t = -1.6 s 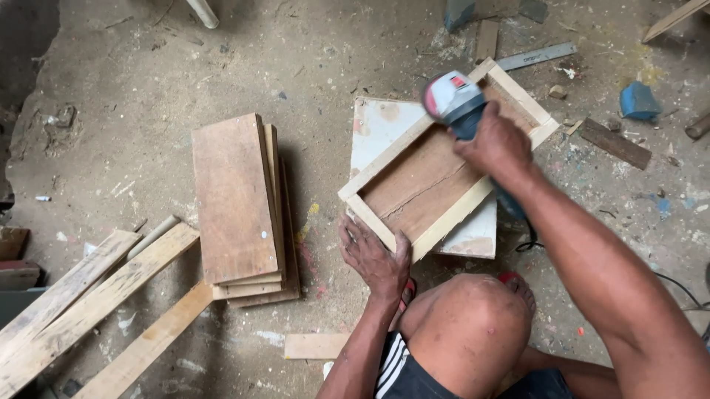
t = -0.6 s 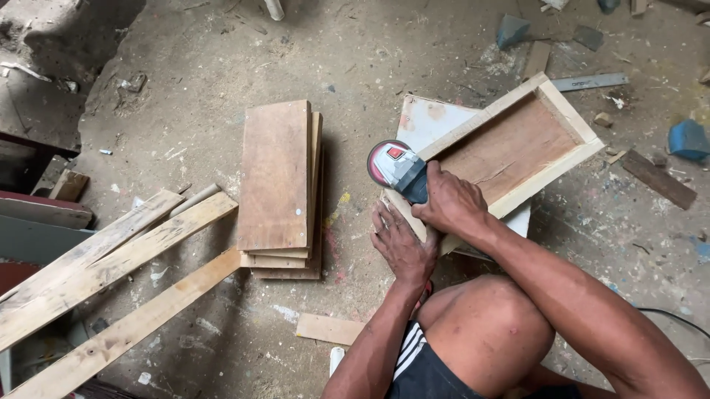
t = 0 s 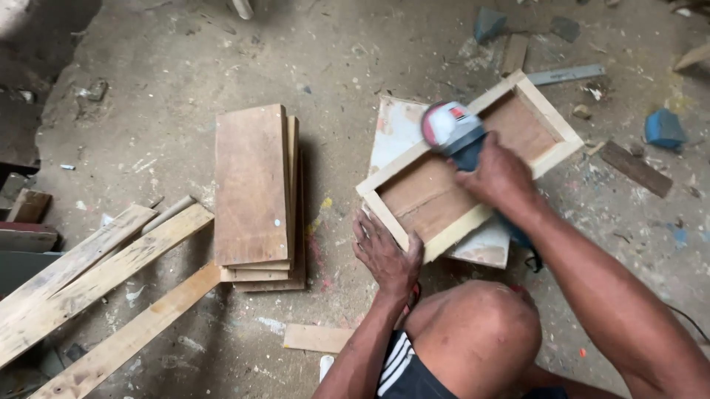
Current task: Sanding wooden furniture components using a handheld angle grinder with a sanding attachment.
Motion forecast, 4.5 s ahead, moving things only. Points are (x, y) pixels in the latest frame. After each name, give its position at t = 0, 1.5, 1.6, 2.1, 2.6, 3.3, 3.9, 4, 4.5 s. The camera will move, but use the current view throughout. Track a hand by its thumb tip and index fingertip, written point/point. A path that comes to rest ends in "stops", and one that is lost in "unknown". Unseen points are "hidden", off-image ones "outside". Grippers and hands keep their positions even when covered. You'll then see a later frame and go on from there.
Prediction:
blue angle grinder with sanding disc: (470, 153) (623, 194) (619, 192) (568, 145) (599, 165) (579, 149) (609, 185) (620, 207) outside
left hand: (415, 236)/(374, 213) (411, 234)/(368, 213) (411, 234)/(368, 214) (410, 234)/(371, 211) (411, 233)/(371, 211) (410, 234)/(369, 211) (411, 233)/(368, 211) (411, 232)/(368, 212) (414, 168)/(398, 147)
right hand: (458, 177)/(493, 146) (601, 186)/(624, 184) (595, 187)/(620, 186) (538, 139)/(573, 126) (566, 162)/(596, 153) (549, 149)/(582, 137) (576, 182)/(609, 175) (589, 198)/(620, 196) outside

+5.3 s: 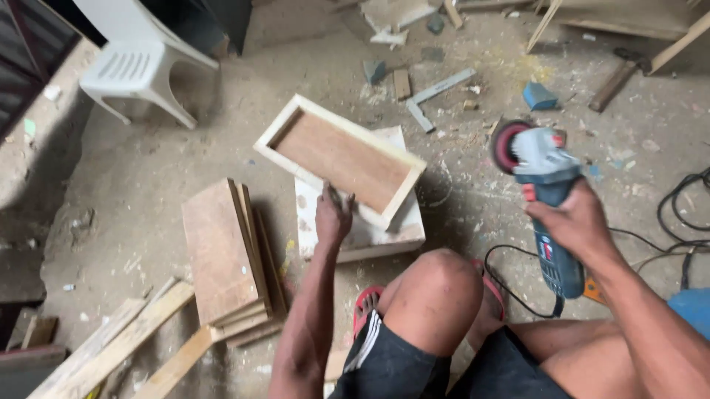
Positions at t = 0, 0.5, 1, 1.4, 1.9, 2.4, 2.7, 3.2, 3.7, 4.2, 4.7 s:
blue angle grinder with sanding disc: (550, 202) (463, 177) (449, 186) (425, 213) (422, 220) (427, 210) (462, 171) (473, 174) (457, 173) (456, 173) (448, 172)
wood-framed plywood panel: (341, 161) (336, 155) (335, 154) (335, 153) (337, 153) (336, 150) stops
left hand: (353, 198)/(327, 183) (353, 199)/(320, 171) (361, 203)/(322, 173) (361, 205)/(320, 173) (352, 196)/(320, 173) (352, 196)/(319, 172) (354, 195)/(321, 169) stops
right hand: (534, 212)/(546, 187) (442, 179)/(471, 164) (433, 196)/(458, 178) (421, 229)/(440, 206) (420, 234)/(440, 210) (426, 221)/(445, 200) (449, 180)/(472, 163) (455, 181)/(482, 168) (442, 176)/(464, 161) (444, 183)/(467, 166) (433, 179)/(461, 162)

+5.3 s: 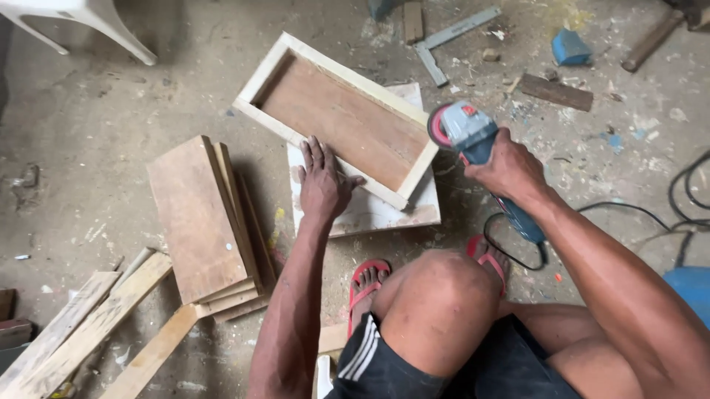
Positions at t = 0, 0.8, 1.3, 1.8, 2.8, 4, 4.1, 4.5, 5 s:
blue angle grinder with sanding disc: (486, 161) (457, 194) (453, 202) (485, 166) (456, 199) (475, 179) (475, 175) (605, 168) (655, 253)
wood-framed plywood panel: (338, 119) (347, 123) (345, 122) (345, 116) (347, 126) (349, 113) (347, 118) (362, 123) (351, 133)
left hand: (367, 181)/(326, 147) (365, 183)/(327, 149) (362, 180)/(327, 149) (365, 181)/(329, 148) (364, 181)/(328, 149) (363, 179)/(328, 146) (363, 180)/(328, 146) (337, 170)/(336, 154) (381, 210)/(381, 169)
right hand: (470, 168)/(500, 149) (447, 210)/(475, 176) (446, 215)/(473, 190) (464, 183)/(498, 163) (451, 218)/(477, 188) (468, 191)/(494, 167) (466, 188)/(491, 165) (583, 172)/(593, 146) (693, 236)/(669, 220)

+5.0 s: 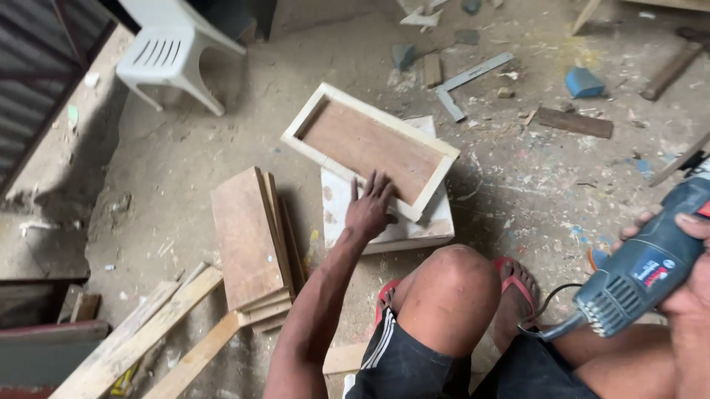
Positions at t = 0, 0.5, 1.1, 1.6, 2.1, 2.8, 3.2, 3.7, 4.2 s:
blue angle grinder with sanding disc: (657, 246) outside (638, 228) (554, 191) (399, 202) (414, 196) (413, 207) (392, 219) (468, 157)
wood-framed plywood panel: (369, 150) (378, 152) (349, 154) (337, 144) (347, 143) (353, 135) (363, 139) (352, 134) (359, 133)
left hand: (396, 218)/(396, 181) (441, 170)/(435, 156) (396, 169)/(370, 144) (318, 178)/(304, 160) (335, 177)/(323, 165) (342, 173)/(327, 173) (352, 172)/(336, 169) (351, 172)/(333, 170) (342, 172)/(328, 171)
right hand: (689, 225)/(667, 214) outside (645, 221)/(625, 199) (541, 204)/(545, 177) (382, 232)/(405, 167) (394, 221)/(425, 176) (393, 228)/(424, 184) (383, 241)/(411, 198) (440, 177)/(480, 144)

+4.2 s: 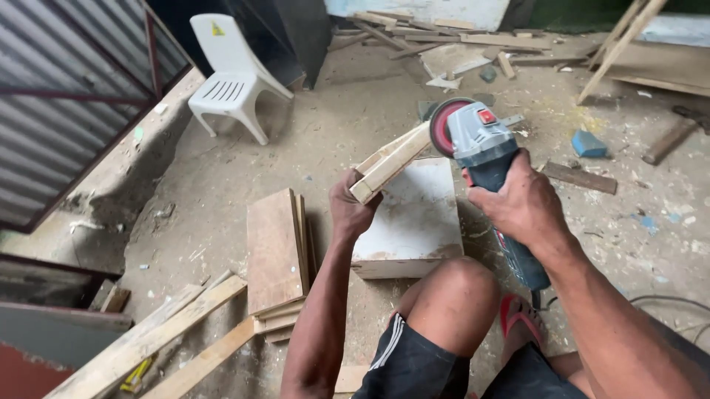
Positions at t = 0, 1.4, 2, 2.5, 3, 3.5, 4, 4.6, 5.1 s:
blue angle grinder with sanding disc: (494, 177) (509, 175) (462, 196) (424, 220) (515, 164) (500, 184) (428, 227) (516, 179) (611, 225)
wood-framed plywood panel: (399, 158) (398, 166) (391, 162) (398, 153) (398, 161) (399, 166) (399, 152) (397, 163) (330, 200)
left hand: (382, 189)/(371, 186) (375, 197)/(365, 194) (386, 193)/(373, 188) (384, 189)/(373, 185) (376, 194)/(365, 191) (385, 196)/(372, 192) (388, 184)/(372, 184) (377, 197)/(365, 195) (299, 242)/(289, 218)
right hand: (469, 191)/(504, 168) (482, 176)/(507, 161) (447, 211)/(470, 183) (413, 235)/(435, 204) (490, 176)/(525, 156) (478, 193)/(505, 173) (418, 241)/(435, 210) (486, 189)/(515, 166) (594, 217)/(599, 207)

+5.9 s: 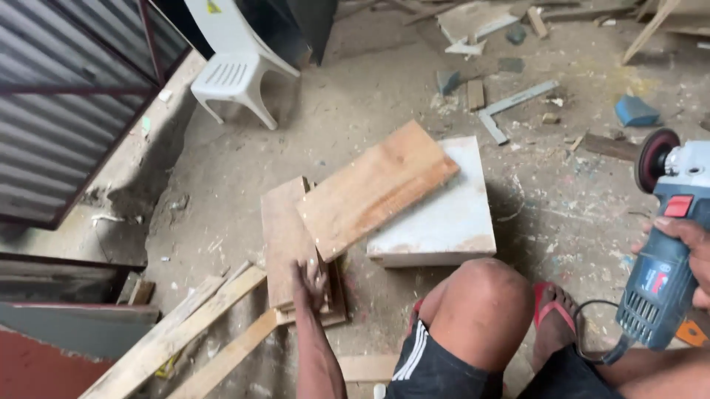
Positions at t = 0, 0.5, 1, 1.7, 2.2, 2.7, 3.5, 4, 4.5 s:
blue angle grinder with sanding disc: (671, 242) (666, 239) (446, 228) (390, 237) (379, 244) (474, 178) (423, 203) (378, 241) (474, 154)
wood-framed plywood panel: (377, 188) (380, 183) (407, 179) (389, 182) (398, 177) (401, 177) (399, 179) (405, 177) (391, 182)
left hand: (294, 261)/(305, 253) (328, 229)/(325, 228) (370, 240)/(357, 228) (360, 236)/(349, 232) (366, 238)/(356, 225) (367, 238)/(358, 224) (372, 237)/(359, 235) (372, 239)/(366, 233) (371, 234)/(357, 232)
right hand: (665, 227)/(647, 229) (651, 230)/(640, 229) (432, 254)/(444, 208) (381, 244)/(401, 215) (367, 260)/(394, 223) (450, 184)/(480, 160) (402, 218)/(425, 190) (368, 262)/(393, 216) (446, 170)/(475, 144)

